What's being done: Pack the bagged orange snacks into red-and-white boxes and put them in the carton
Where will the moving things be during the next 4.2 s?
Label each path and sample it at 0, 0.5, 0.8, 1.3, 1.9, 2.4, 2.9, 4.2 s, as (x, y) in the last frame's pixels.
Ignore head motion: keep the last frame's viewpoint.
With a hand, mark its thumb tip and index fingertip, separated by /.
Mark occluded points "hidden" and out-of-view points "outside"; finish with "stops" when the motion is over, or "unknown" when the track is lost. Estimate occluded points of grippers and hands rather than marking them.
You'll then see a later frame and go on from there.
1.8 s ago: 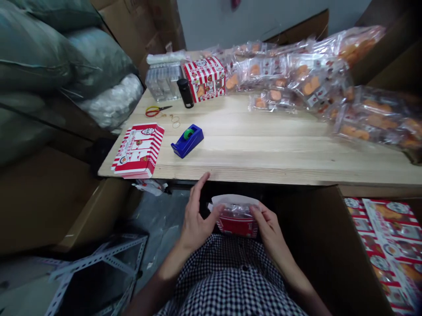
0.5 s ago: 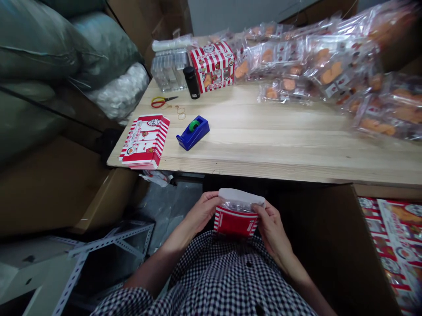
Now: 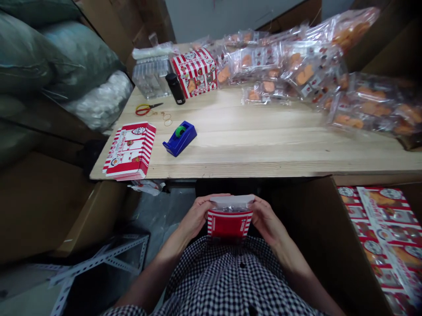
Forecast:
left hand: (218, 207)/(228, 197) (217, 209)/(226, 202) (215, 203)/(223, 202) (222, 202)/(230, 193) (221, 199)/(229, 194) (226, 205)/(229, 204) (225, 200)/(230, 203) (232, 202)/(238, 201)
right hand: (248, 204)/(244, 198) (252, 204)/(244, 202) (245, 206)/(239, 205) (242, 202)/(237, 197) (239, 200)/(234, 198) (235, 207)/(228, 202) (239, 203)/(228, 198) (237, 210)/(231, 186)

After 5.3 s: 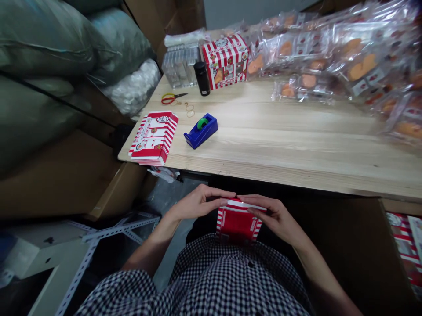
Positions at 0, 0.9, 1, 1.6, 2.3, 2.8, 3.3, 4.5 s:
red-and-white box filled with snacks: (239, 221) (240, 223) (238, 224) (241, 222) (241, 225) (247, 217) (268, 198) (273, 200)
left hand: (227, 204)/(238, 195) (227, 213)/(239, 199) (224, 206)/(234, 199) (192, 142)/(191, 134) (186, 135)/(187, 139) (191, 151)/(192, 153) (270, 201)/(260, 179) (262, 201)/(266, 180)
right hand: (251, 210)/(241, 200) (253, 210)/(243, 205) (249, 213)/(242, 203) (257, 207)/(249, 201) (258, 211)/(248, 205) (264, 210)/(258, 204) (277, 213)/(272, 202) (287, 210)/(282, 193)

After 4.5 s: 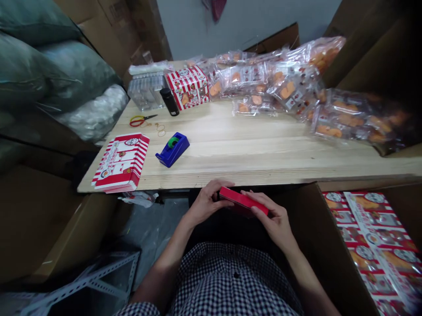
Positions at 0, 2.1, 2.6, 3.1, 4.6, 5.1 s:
empty red-and-white box: (122, 161) (122, 161) (125, 161) (134, 145) (229, 199) (231, 198)

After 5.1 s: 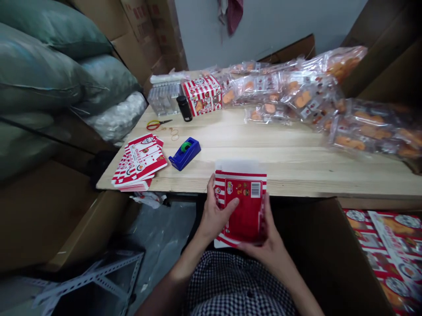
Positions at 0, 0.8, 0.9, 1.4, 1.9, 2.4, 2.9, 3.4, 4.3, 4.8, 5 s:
empty red-and-white box: (241, 206) (250, 224) (252, 222) (248, 230) (246, 234) (244, 237) (243, 227) (243, 231) (236, 234) stops
left hand: (239, 199)/(216, 174) (253, 230)/(247, 200) (246, 221)/(245, 200) (237, 212)/(240, 202) (231, 204)/(236, 202) (233, 206)/(233, 213) (234, 198)/(223, 180) (238, 232)/(239, 214) (225, 193)/(227, 184) (222, 199)/(221, 208) (221, 194)/(214, 181)
right hand: (237, 236)/(265, 195) (253, 225)/(254, 211) (252, 224)/(252, 216) (244, 234)/(247, 224) (270, 219)/(266, 204) (266, 211)/(261, 211) (267, 193)/(265, 192) (265, 200)/(266, 197) (252, 202)/(253, 201) (251, 205)/(252, 203) (251, 201)/(252, 203)

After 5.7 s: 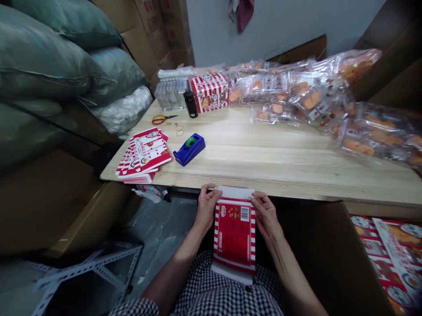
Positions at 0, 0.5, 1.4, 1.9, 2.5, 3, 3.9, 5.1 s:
empty red-and-white box: (235, 233) (236, 234) (238, 237) (240, 239) (240, 234) (240, 232) (237, 233) (242, 240)
left hand: (221, 192)/(216, 189) (225, 196)/(223, 192) (232, 200)/(237, 195) (225, 199)/(237, 201) (235, 206)/(234, 190) (229, 202)/(223, 188) (229, 193)/(225, 191) (236, 204)/(241, 200)
right hand: (253, 199)/(255, 196) (254, 201)/(252, 194) (253, 204)/(246, 194) (264, 208)/(254, 196) (259, 206)/(255, 194) (260, 209)/(260, 198) (258, 200)/(258, 194) (262, 208)/(254, 207)

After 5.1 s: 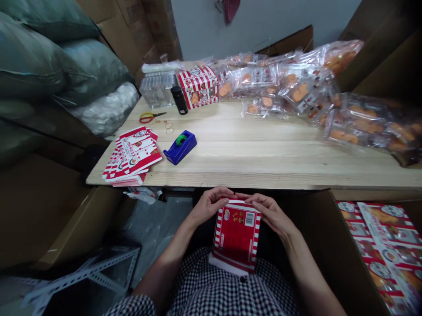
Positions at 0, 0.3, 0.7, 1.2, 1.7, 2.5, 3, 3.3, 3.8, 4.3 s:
empty red-and-white box: (236, 235) (238, 233) (237, 237) (238, 239) (236, 235) (240, 239) (247, 244) (250, 245) (247, 239) (238, 233)
left hand: (229, 201)/(234, 196) (232, 196)/(237, 197) (231, 205)/(239, 203) (232, 210)/(236, 209) (228, 207)/(234, 206) (224, 228)/(236, 219) (225, 239)/(241, 232) (228, 240)/(244, 234) (228, 228)/(239, 221) (190, 167)/(176, 150)
right hand: (254, 202)/(247, 202) (252, 202)/(242, 194) (252, 208)/(242, 203) (250, 210)/(238, 207) (253, 208)/(242, 203) (247, 217)/(242, 211) (259, 227)/(252, 218) (262, 229)/(255, 222) (254, 229)/(245, 215) (248, 210)/(241, 205)

